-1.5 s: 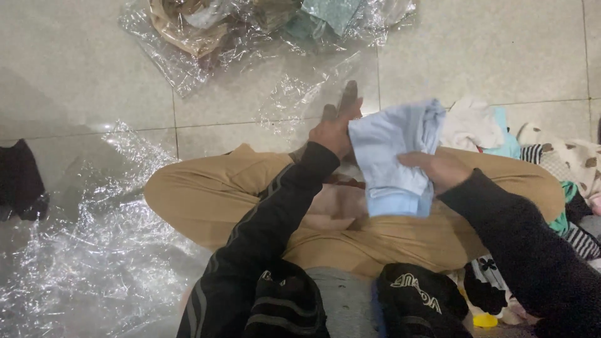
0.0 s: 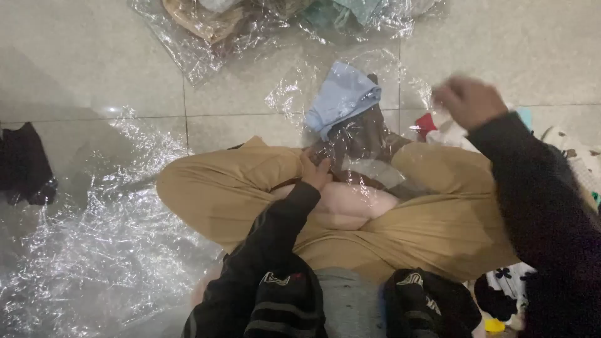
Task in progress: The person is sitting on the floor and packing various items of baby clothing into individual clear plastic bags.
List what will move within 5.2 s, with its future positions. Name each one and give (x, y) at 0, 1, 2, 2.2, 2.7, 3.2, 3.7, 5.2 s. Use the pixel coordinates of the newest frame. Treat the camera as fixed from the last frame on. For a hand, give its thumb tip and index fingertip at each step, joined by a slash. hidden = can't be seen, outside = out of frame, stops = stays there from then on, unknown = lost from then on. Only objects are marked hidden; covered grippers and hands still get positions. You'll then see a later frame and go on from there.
light blue baby garment: (344, 96) (327, 78) (345, 120) (342, 121) (342, 113) (344, 130) (351, 132) outside
clear plastic bag: (349, 117) (339, 58) (359, 125) (353, 125) (351, 121) (350, 137) (366, 147) outside
left hand: (326, 164)/(311, 150) (260, 76)/(264, 64) (303, 142)/(301, 149) (302, 144)/(299, 149) (359, 139)/(356, 112) (328, 129)/(313, 118) (323, 130)/(316, 130) (378, 147)/(377, 141)
right hand: (428, 114)/(430, 116) (465, 57)/(461, 55) (419, 127)/(431, 112) (383, 121)/(377, 103) (360, 127)/(360, 111) (377, 106)/(389, 99) (400, 106)/(400, 101) (455, 122)/(460, 111)

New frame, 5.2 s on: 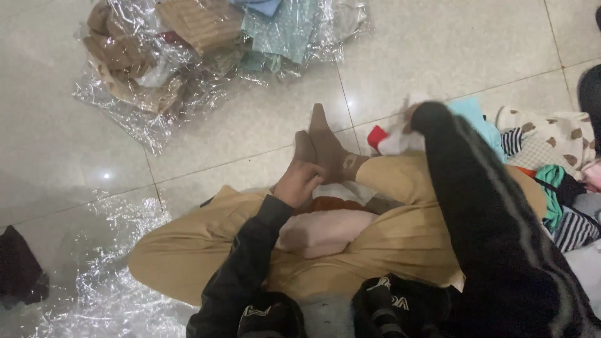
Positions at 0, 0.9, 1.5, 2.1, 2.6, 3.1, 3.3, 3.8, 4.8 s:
white baby shirt with red trim: (399, 136) (305, 163) (279, 151) (288, 123) (300, 142) (267, 161) (264, 154) (293, 171) (301, 146)
left hand: (320, 177)/(320, 170) (291, 155)/(292, 145) (276, 149)/(248, 130) (243, 127)/(229, 118) (258, 169)/(250, 142) (256, 142)/(255, 119) (244, 140)/(242, 122) (215, 178)/(207, 170) (256, 158)/(263, 137)
right hand: (403, 128)/(407, 116) (301, 163)/(328, 120) (305, 132)/(305, 117) (365, 87)/(355, 74) (346, 150)/(332, 134) (296, 177)/(297, 114) (303, 167)/(302, 148) (382, 154)/(382, 149) (359, 134)/(349, 133)

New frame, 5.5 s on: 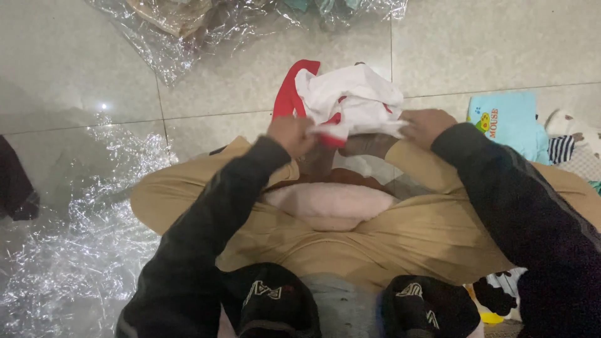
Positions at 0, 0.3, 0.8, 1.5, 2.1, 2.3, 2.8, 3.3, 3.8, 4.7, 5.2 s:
white baby shirt with red trim: (340, 101) (341, 92) (333, 101) (372, 111) (359, 111) (361, 108) (352, 85) (363, 105) (351, 111) (355, 112) (355, 115)
left hand: (311, 136)/(311, 128) (317, 96)/(308, 75) (339, 133)/(332, 122) (390, 146)/(391, 122) (346, 140)/(356, 154) (353, 140)/(356, 147) (364, 130)/(361, 118) (341, 152)/(340, 137) (185, 174)/(174, 171) (150, 247)/(113, 274) (50, 274)/(61, 261)
right hand: (402, 131)/(403, 123) (393, 90)/(409, 84) (381, 102)/(393, 112) (404, 95)/(416, 93) (335, 145)/(337, 116) (331, 126)/(346, 101) (399, 86)/(376, 83) (338, 137)/(333, 115) (315, 143)/(304, 129) (320, 139)/(312, 136) (320, 145)/(312, 141)

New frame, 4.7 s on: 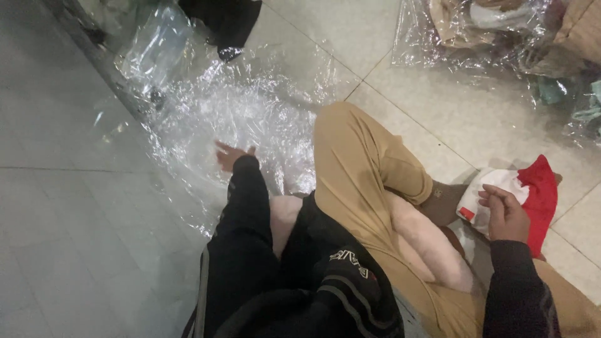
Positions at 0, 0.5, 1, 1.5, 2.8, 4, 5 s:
clear plastic bag: hidden (253, 107) (336, 96) (403, 159) outside (509, 248) (527, 197)
left hand: (256, 149)/(221, 143) (240, 112)/(249, 110) (384, 118)/(391, 125) (296, 79)/(307, 61) (521, 164)/(516, 156) (533, 206)/(537, 200) (492, 172)/(508, 164)
right hand: (495, 199)/(486, 190) (487, 203)/(480, 194) (480, 190)/(472, 160) (519, 209)/(507, 180) outside (538, 226)/(571, 212) outside

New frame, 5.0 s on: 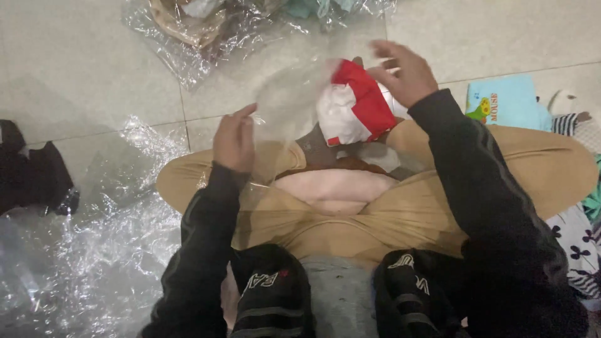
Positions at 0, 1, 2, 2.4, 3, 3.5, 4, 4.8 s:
white baby shirt with red trim: (357, 103) (407, 62) (373, 118) (320, 84) (317, 80) (317, 78) (322, 49) (344, 113)
clear plastic bag: (291, 117) (327, 89) (328, 92) (333, 97) (326, 99) (327, 102) (330, 43) (361, 109)
left hand: (252, 126)/(256, 111) (316, 118)/(322, 87) (383, 104)/(388, 91) (346, 137)/(341, 115) (330, 169)/(312, 136) (297, 133)/(297, 120) (236, 56)/(253, 44) (305, 124)/(296, 120)
right hand: (366, 82)/(368, 59) (407, 71)/(414, 55) (365, 134)/(362, 113) (353, 123)/(359, 120) (377, 74)/(380, 44) (379, 53)/(363, 35) (429, 3)/(435, 2) (359, 111)/(353, 86)

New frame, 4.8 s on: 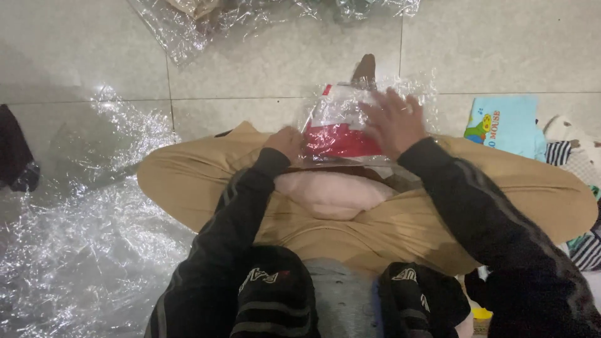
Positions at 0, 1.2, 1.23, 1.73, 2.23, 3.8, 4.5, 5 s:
white baby shirt with red trim: (346, 124) (345, 136) (344, 136) outside outside stops
clear plastic bag: (364, 122) (359, 138) (359, 138) outside outside stops
light grey garment with black trim: hidden hidden hidden hidden outside (589, 91) (337, 62) (368, 81)
left hand: (307, 133)/(296, 126) (307, 113)/(307, 116) (306, 114)/(305, 116) outside (366, 79)/(368, 52) (394, 97)/(381, 51) (352, 101)/(350, 69) (306, 65)/(329, 70)
right hand: (365, 127)/(363, 101) (393, 98)/(398, 79) (393, 98)/(397, 78) (433, 73)/(431, 62) (466, 100)/(463, 87) unknown

